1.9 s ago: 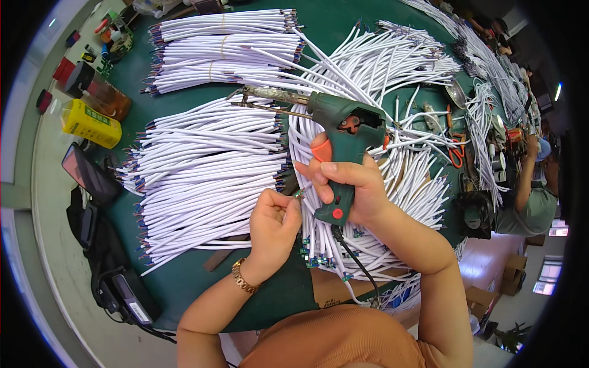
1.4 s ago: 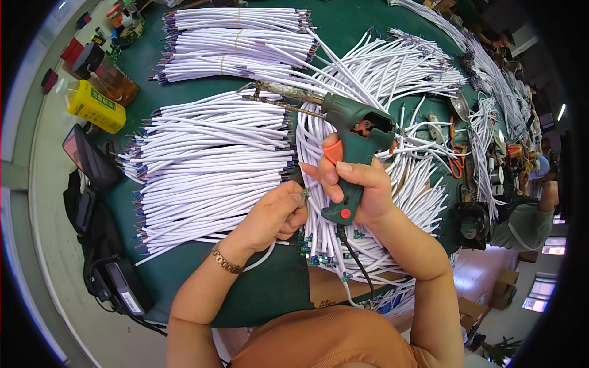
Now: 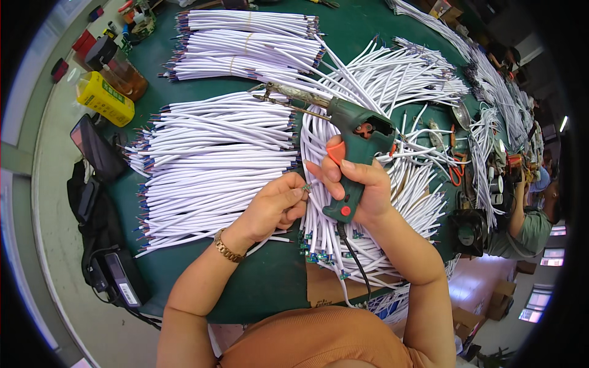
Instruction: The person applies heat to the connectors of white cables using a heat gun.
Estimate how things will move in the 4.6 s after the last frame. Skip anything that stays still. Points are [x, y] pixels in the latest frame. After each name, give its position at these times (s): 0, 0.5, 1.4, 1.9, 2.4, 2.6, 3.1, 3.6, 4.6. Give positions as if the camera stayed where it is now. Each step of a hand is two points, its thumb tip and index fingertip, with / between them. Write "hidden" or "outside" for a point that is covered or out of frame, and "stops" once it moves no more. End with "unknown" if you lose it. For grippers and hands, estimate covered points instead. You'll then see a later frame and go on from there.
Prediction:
green soldering gun with orange trigger: [354, 129] [374, 130] [398, 250] [397, 249] [393, 255] [405, 256] [394, 166] [453, 172] [484, 162]
branched white cable with small circuit board: [306, 188] [305, 188] [314, 190] [315, 189] [314, 190] [316, 189] [309, 185] [341, 214] [392, 133]
left hand: [302, 187]/[305, 196] [303, 188]/[305, 198] [308, 192]/[309, 203] [309, 191]/[310, 202] [310, 192]/[311, 203] [311, 192]/[313, 201] [307, 191]/[306, 200] [337, 226]/[338, 213] [264, 197]/[260, 190]
right hand: [346, 163]/[331, 143] [367, 167]/[354, 139] [382, 268]/[379, 261] [384, 270]/[379, 254] [388, 271]/[380, 258] [388, 272]/[382, 254] [365, 210]/[364, 179] [422, 204]/[424, 171] [471, 165]/[470, 158]

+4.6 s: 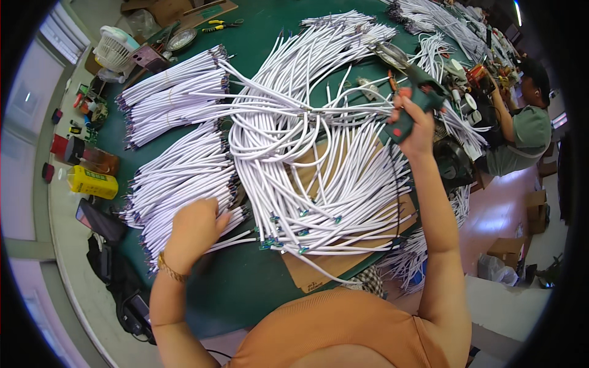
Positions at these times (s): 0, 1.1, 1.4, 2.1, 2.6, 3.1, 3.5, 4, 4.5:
green soldering gun with orange trigger: [419, 89] [369, 212] [377, 222] [386, 227] [399, 221] [398, 225] [403, 259] [395, 279] [390, 280]
single short white cable: [210, 219] [269, 268] [269, 267] [280, 266] [272, 254] stops
left hand: [223, 213]/[217, 209] [317, 256]/[315, 252] [320, 253]/[318, 248] [331, 254]/[332, 256] [323, 230]/[320, 235] [327, 229]/[320, 234] [325, 231]/[318, 237] [326, 232]/[322, 237] [327, 233]/[323, 236]
right hand: [405, 100]/[403, 93] [331, 251]/[341, 222] [333, 261]/[348, 232] [347, 255]/[355, 230] [367, 245]/[376, 219] [369, 252]/[377, 224] [375, 277]/[378, 272] [375, 292]/[377, 288] [372, 297]/[371, 284]

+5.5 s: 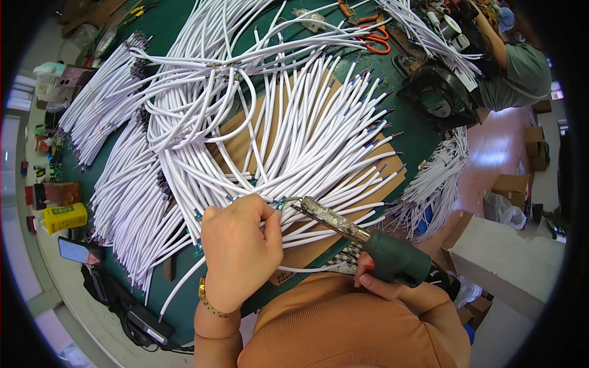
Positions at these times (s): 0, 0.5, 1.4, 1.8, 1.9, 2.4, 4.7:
green soldering gun with orange trigger: [387, 251] [380, 258] [413, 240] [444, 199] [450, 190] [252, 151] [354, 285]
single short white cable: [204, 259] [204, 259] [205, 258] [192, 245] [183, 248] [149, 223] [177, 269]
white cable pair with small circuit board: [279, 203] [279, 203] [280, 202] [210, 168] [156, 154] [156, 162] [194, 233]
right hand: [361, 278]/[365, 272] [362, 278]/[361, 272] [377, 271]/[378, 250] [389, 247]/[398, 206] [382, 244]/[392, 195] [245, 230]/[228, 185] [316, 286]/[331, 293]

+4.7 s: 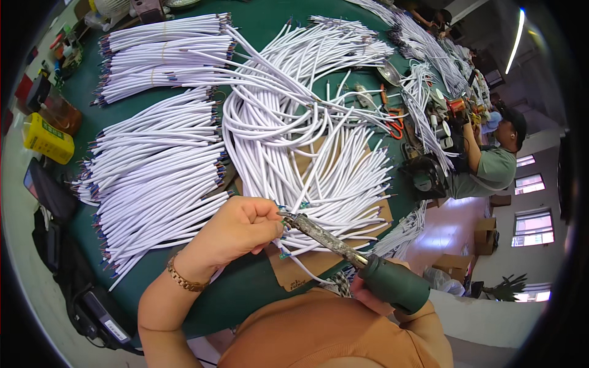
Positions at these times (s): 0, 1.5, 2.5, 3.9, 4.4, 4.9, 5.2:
green soldering gun with orange trigger: [381, 276] [366, 286] [354, 288] [461, 130] [383, 82] [426, 150] [417, 180]
single short white cable: [228, 253] [228, 248] [226, 251] [225, 99] [244, 53] [265, 75] hidden
white cable pair with small circuit board: [283, 217] [286, 230] [284, 229] [306, 120] [302, 89] [323, 101] hidden
left hand: [284, 229]/[280, 234] [282, 234]/[275, 243] [281, 234]/[274, 241] [267, 119]/[269, 112] [279, 79]/[286, 71] [209, 186]/[208, 176] [205, 183]/[204, 170]
right hand: [354, 278]/[357, 288] [344, 301]/[344, 295] [336, 304]/[335, 290] [436, 142]/[438, 121] [367, 92]/[366, 89] [418, 163]/[412, 152] [398, 202]/[398, 182]

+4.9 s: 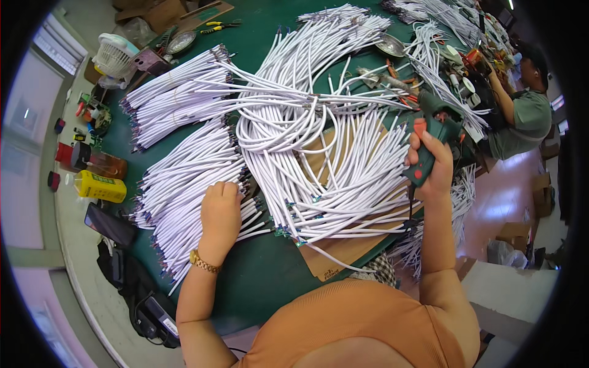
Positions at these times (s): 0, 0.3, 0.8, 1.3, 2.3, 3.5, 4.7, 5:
green soldering gun with orange trigger: [433, 117] [427, 151] [376, 180] [367, 185] [386, 174] [381, 189] [379, 255] [372, 256]
single short white cable: hidden [218, 201] [242, 252] [267, 266] [241, 243] [229, 235] [237, 222] [235, 221]
left hand: [240, 197]/[236, 189] [237, 195]/[232, 185] [291, 229]/[289, 224] [311, 235]/[306, 239] [292, 221]/[283, 226] [270, 214]/[268, 215] [278, 216]/[272, 220] [273, 218]/[271, 218]
right hand: [427, 132]/[420, 123] [409, 180]/[407, 159] [347, 223]/[348, 191] [320, 234]/[328, 198] [339, 216]/[353, 181] [353, 226]/[357, 200] [356, 272]/[356, 270] [355, 273]/[357, 272]

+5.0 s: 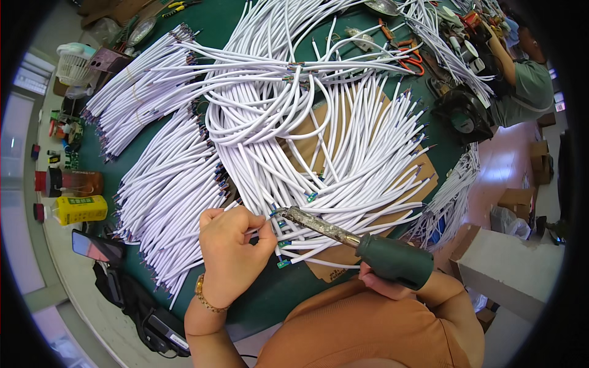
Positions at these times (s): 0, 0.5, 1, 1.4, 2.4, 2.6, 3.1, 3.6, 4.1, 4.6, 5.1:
green soldering gun with orange trigger: [383, 255] [382, 254] [398, 247] [398, 230] [345, 121] [340, 128] [350, 150] [306, 130] [318, 160] [313, 205] [286, 213]
single short white cable: [217, 237] [218, 239] [218, 238] [221, 231] [162, 206] [166, 210] [181, 229] [187, 232] [190, 236] [186, 238] [185, 239]
white cable pair with small circuit board: [275, 213] [275, 213] [275, 213] [281, 203] [191, 156] [194, 164] [202, 186] [214, 192] [214, 195] stops
left hand: [262, 225]/[259, 228] [264, 227]/[259, 228] [265, 225]/[258, 227] [267, 211]/[269, 202] [186, 164]/[184, 170] [189, 171]/[185, 179] [195, 193]/[197, 198] [205, 200]/[204, 206] [205, 201]/[204, 210] stops
right hand: [364, 276]/[367, 274] [364, 276]/[365, 273] [371, 271]/[371, 270] [367, 261]/[363, 243] [318, 206]/[310, 151] [317, 202]/[313, 156] [327, 219]/[326, 177] [287, 212]/[293, 161] [297, 230]/[303, 188] [297, 256]/[309, 239] [296, 252]/[273, 231]

